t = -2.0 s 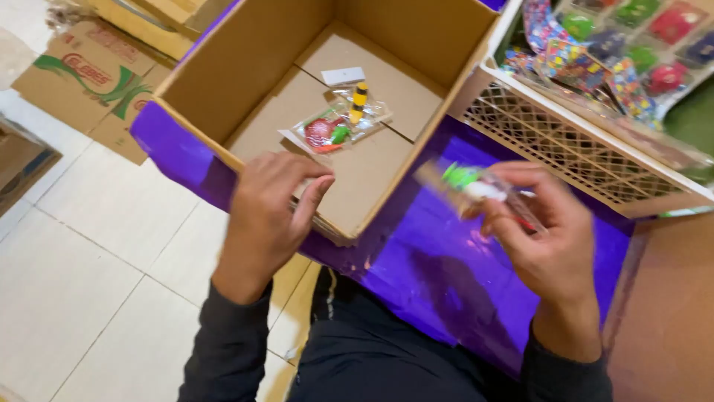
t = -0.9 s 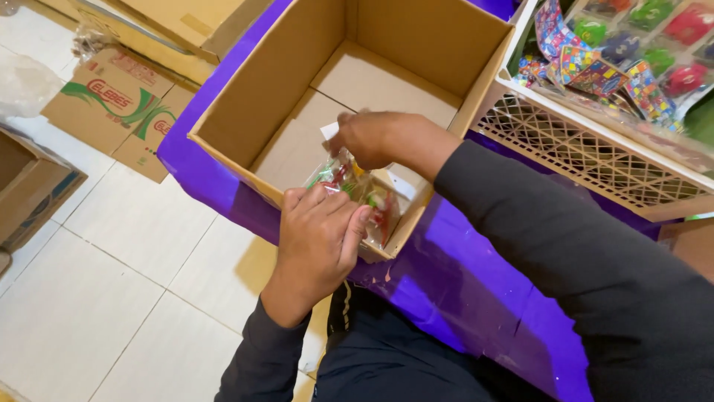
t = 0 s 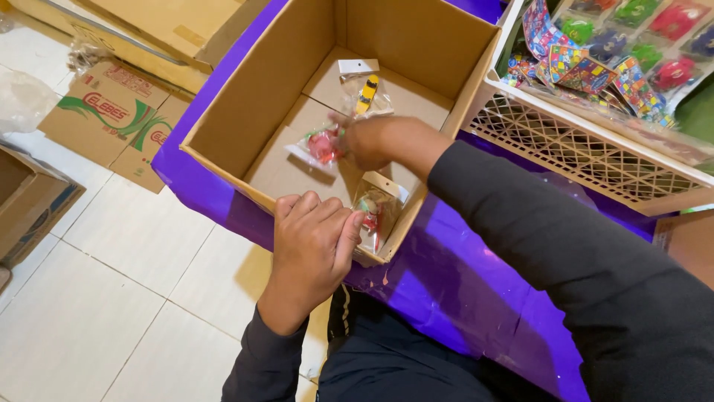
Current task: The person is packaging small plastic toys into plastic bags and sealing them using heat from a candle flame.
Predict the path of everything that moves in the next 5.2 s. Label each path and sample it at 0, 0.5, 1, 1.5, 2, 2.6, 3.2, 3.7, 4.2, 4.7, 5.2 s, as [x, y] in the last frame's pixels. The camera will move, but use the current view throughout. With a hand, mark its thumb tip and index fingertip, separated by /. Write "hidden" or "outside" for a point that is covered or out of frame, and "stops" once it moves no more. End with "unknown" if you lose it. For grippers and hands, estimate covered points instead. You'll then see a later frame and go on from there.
clear bag with small red and green toy and white header: [375, 212] [370, 171] [370, 108] [376, 120] stops
clear bag with round red toy and green toy: [321, 145] [326, 123] stops
small clear bag of pink, orange and green toys: hidden hidden hidden hidden outside outside outside [638, 391] [573, 372] [526, 362] [516, 350]
left hand: [363, 213]/[346, 245] [365, 212]/[348, 244] [371, 210]/[353, 238] [506, 368]/[486, 377] outside/[691, 379] outside/[675, 353] outside [619, 360]/[612, 349] [569, 339]/[564, 323] [530, 322]/[530, 314] [508, 309]/[505, 303]
right hand: [357, 162]/[341, 162] [381, 175]/[383, 166] [356, 123]/[347, 110] outside/[483, 375] outside outside outside [646, 374]/[639, 370] [597, 358]/[585, 342] [541, 332]/[537, 333] [532, 326]/[529, 324]

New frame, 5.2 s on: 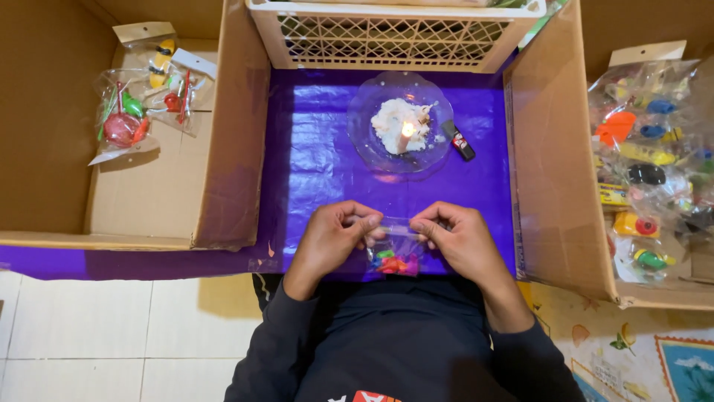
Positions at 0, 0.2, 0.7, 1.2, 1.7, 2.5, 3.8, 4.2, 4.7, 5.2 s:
small clear bag of pink, orange and green toys: [394, 252] [393, 249] [403, 247] [397, 248] [401, 243] [406, 241] [396, 243] [401, 242] stops
left hand: [379, 219]/[382, 214] [380, 218]/[382, 214] [386, 221]/[395, 210] [383, 224]/[393, 221] [377, 224]/[387, 219] [403, 240]/[397, 196] [382, 237]/[379, 210] [377, 232]/[376, 211] [380, 216]/[377, 208] [390, 214]/[387, 210]
right hand: [413, 222]/[411, 222] [410, 223]/[409, 219] [412, 220]/[413, 210] [409, 225]/[398, 216] [413, 221]/[409, 211] [426, 219]/[422, 211] [396, 220]/[391, 212] [421, 220]/[415, 213] [423, 215]/[427, 219] [419, 216]/[419, 208]

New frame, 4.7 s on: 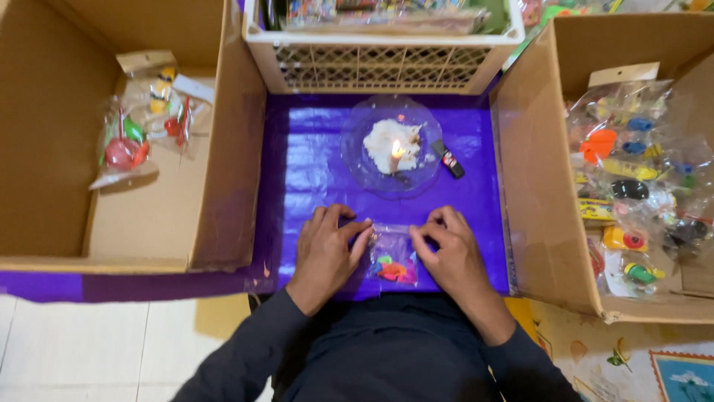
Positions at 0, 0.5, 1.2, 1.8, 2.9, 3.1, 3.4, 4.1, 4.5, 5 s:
left hand: [370, 233]/[367, 225] [380, 231]/[377, 226] [381, 229]/[381, 226] [373, 225]/[379, 228] [355, 216]/[350, 226] [357, 213]/[369, 212] [374, 236]/[392, 224] [368, 241]/[382, 227] [368, 241]/[383, 225] [354, 245]/[368, 229]
right hand: [412, 231]/[416, 235] [408, 232]/[409, 225] [407, 228]/[405, 223] [416, 230]/[407, 224] [416, 233]/[413, 236] [415, 233]/[413, 234] [416, 234]/[413, 235] [402, 235]/[397, 223] [396, 225]/[400, 226] [414, 233]/[416, 234]

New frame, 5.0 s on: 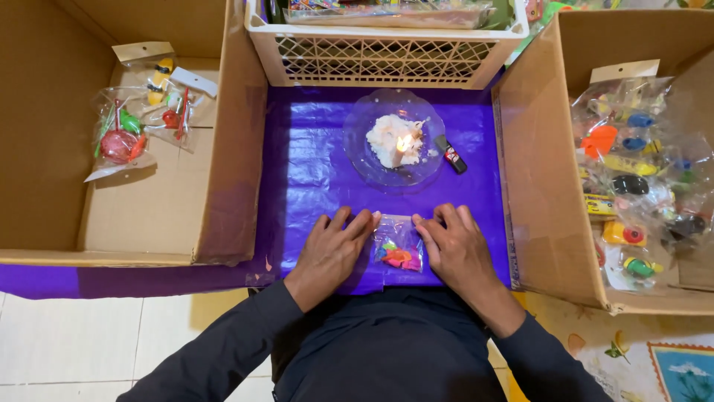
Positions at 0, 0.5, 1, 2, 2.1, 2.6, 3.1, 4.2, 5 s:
left hand: [358, 239]/[373, 223] [357, 243]/[373, 224] [361, 243]/[376, 220] [397, 240]/[403, 227] [392, 235]/[400, 223] [356, 233]/[372, 219] [409, 249]/[405, 210] [374, 216]/[375, 212] [386, 223]/[384, 216]
right hand: [419, 227]/[421, 228] [418, 218]/[412, 208] [399, 222]/[401, 223] [419, 223]/[419, 225] [419, 223]/[419, 225] [420, 223]/[421, 224] [420, 223]/[419, 226] [405, 216]/[414, 218] [412, 226]/[413, 220]

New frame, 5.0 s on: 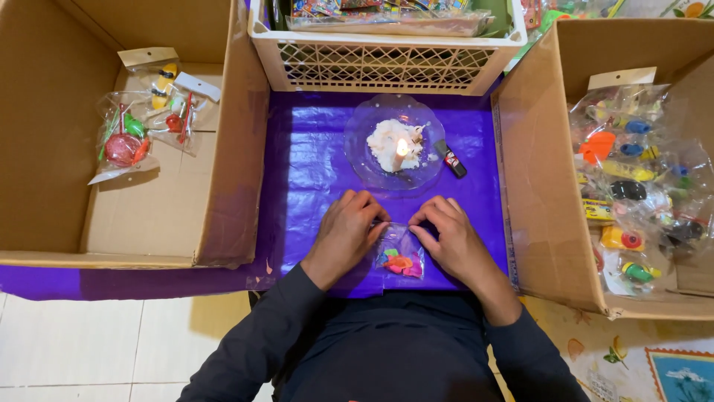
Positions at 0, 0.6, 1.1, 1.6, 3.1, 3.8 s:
left hand: [387, 227]/[385, 220] [382, 227]/[382, 227] [382, 231]/[385, 231] [383, 234]/[389, 232] [386, 245]/[392, 235] [387, 251]/[390, 238]
right hand: [413, 231]/[414, 225] [416, 231]/[413, 226] [422, 231]/[411, 227] [421, 235]/[411, 231] [408, 239]/[401, 231] [400, 225]/[403, 227]

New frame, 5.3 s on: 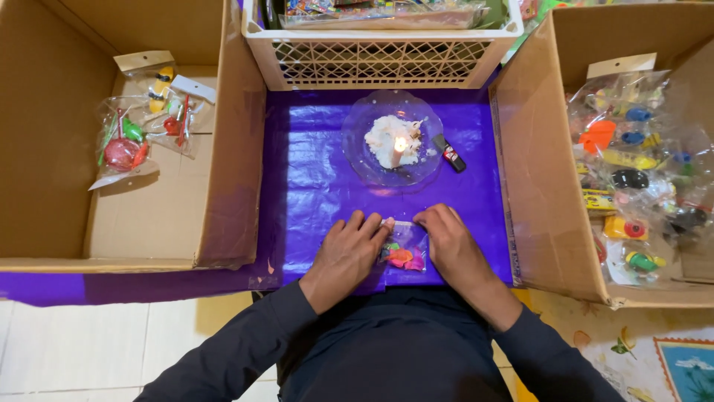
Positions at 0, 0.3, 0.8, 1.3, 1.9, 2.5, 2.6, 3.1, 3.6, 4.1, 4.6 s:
small clear bag of pink, orange and green toys: [403, 249] [405, 249] [403, 249] [402, 250] [386, 246] [393, 248] stops
left hand: [378, 243]/[385, 232] [383, 245]/[387, 236] [379, 248]/[385, 238] [379, 250]/[387, 236] [366, 248]/[369, 232] [366, 244]/[374, 227] [365, 242]/[375, 226] [364, 242]/[375, 226] [361, 242]/[374, 226] [363, 245]/[378, 228] [365, 245]/[378, 232]
right hand: [424, 222]/[415, 221] [418, 218]/[419, 223] [407, 225]/[408, 228] [412, 231]/[399, 228] [431, 231]/[419, 226] [418, 235]/[398, 228] [424, 235]/[404, 229] [429, 233]/[408, 232] [434, 231]/[413, 232] [421, 221]/[419, 225] [418, 219]/[410, 221]

